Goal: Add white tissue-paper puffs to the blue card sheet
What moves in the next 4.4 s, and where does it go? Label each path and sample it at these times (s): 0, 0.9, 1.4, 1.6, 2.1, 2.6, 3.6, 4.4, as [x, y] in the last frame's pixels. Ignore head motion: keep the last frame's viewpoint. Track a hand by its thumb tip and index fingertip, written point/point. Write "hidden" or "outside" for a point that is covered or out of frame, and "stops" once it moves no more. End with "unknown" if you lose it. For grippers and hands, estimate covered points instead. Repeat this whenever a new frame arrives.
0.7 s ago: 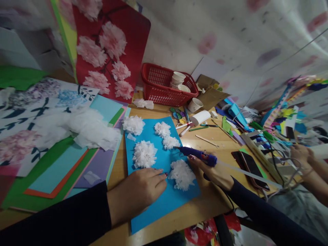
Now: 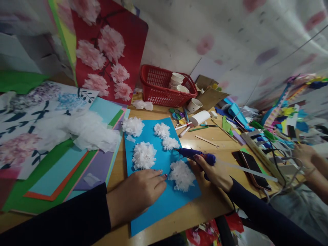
right hand: [193, 154]/[196, 166] [192, 153]/[199, 166] [192, 153]/[193, 163] [193, 153]/[199, 166] [193, 153]/[197, 166] [194, 153]/[201, 167] [195, 157]/[199, 166] [185, 151]/[200, 163]

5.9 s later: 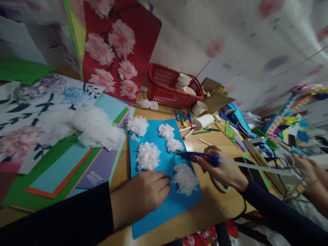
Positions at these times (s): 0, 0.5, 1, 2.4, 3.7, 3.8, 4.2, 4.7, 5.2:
left hand: [165, 193]/[172, 188] [164, 192]/[172, 188] [164, 193]/[172, 188] [163, 193]/[172, 188] [161, 194]/[172, 188] [161, 195]/[172, 189] [160, 193]/[172, 187] [160, 192]/[172, 188] [157, 193]/[171, 189]

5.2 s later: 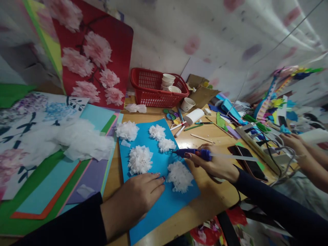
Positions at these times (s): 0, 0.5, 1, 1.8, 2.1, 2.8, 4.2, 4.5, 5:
blue hot glue gun: [198, 154] [194, 153] [191, 152] [196, 151] [202, 150] [196, 151] [191, 150] [188, 148] [193, 149]
right hand: [187, 156]/[197, 165] [184, 155]/[193, 166] [180, 155]/[190, 165] [185, 154]/[194, 165] [189, 152]/[199, 165] [185, 152]/[195, 164] [180, 153]/[192, 164] [176, 150]/[190, 162] [180, 152]/[193, 165]

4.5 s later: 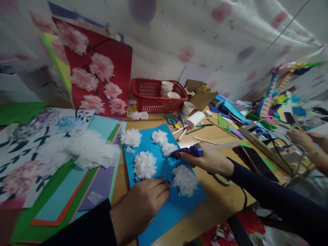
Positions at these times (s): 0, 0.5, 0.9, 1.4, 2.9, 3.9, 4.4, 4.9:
blue hot glue gun: [190, 151] [195, 152] [200, 152] [202, 151] [241, 143] [244, 146] [240, 149] hidden
left hand: [163, 199]/[172, 193] [163, 200]/[173, 194] [160, 200]/[172, 194] [160, 199]/[172, 193] [171, 224]/[174, 200] [176, 224]/[173, 202] [177, 224]/[174, 202] [177, 226]/[174, 202]
right hand: [179, 154]/[194, 166] [183, 156]/[197, 168] [187, 155]/[203, 168] [190, 153]/[205, 166] [232, 140]/[230, 149] [233, 150]/[242, 163] [233, 157]/[239, 166] [222, 154]/[222, 156]

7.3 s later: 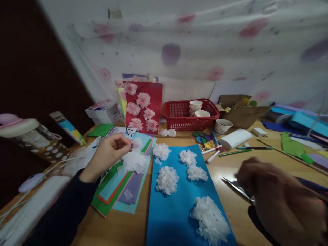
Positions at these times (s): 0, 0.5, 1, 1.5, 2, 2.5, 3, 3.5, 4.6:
thin wooden stick: hidden [227, 191] [226, 191] [226, 190] [226, 191] [229, 184] [241, 183] [221, 185] [213, 181]
small white tissue piece: [135, 144] [201, 169] [196, 162] [196, 161] [199, 168] [203, 166] [196, 180] [197, 178] [195, 176]
left hand: [134, 147]/[129, 148] [202, 170]/[195, 163] [198, 162]/[199, 158] [198, 161]/[194, 161] [198, 168]/[201, 157] [203, 168]/[200, 156] [196, 179]/[200, 171] [195, 177]/[200, 165] [192, 176]/[200, 166]
right hand: [244, 176]/[230, 179] [206, 170]/[203, 167] [211, 171]/[202, 166] [213, 172]/[201, 172] [214, 178]/[204, 183] [221, 165]/[207, 182] [254, 165]/[232, 184] [220, 174]/[211, 186] [210, 171]/[206, 182]

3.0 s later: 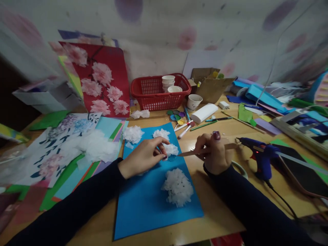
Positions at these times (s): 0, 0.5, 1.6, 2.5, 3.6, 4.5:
thin wooden stick: [205, 150] [189, 156] [181, 154] hidden [199, 124] [200, 129]
left hand: [165, 156]/[170, 147] [165, 154]/[170, 142] [163, 154]/[171, 143] [109, 125]/[114, 120] [101, 139]/[101, 139] [104, 133]/[104, 134]
right hand: [214, 132]/[195, 154] [185, 147]/[179, 159] [177, 146]/[175, 156] unknown

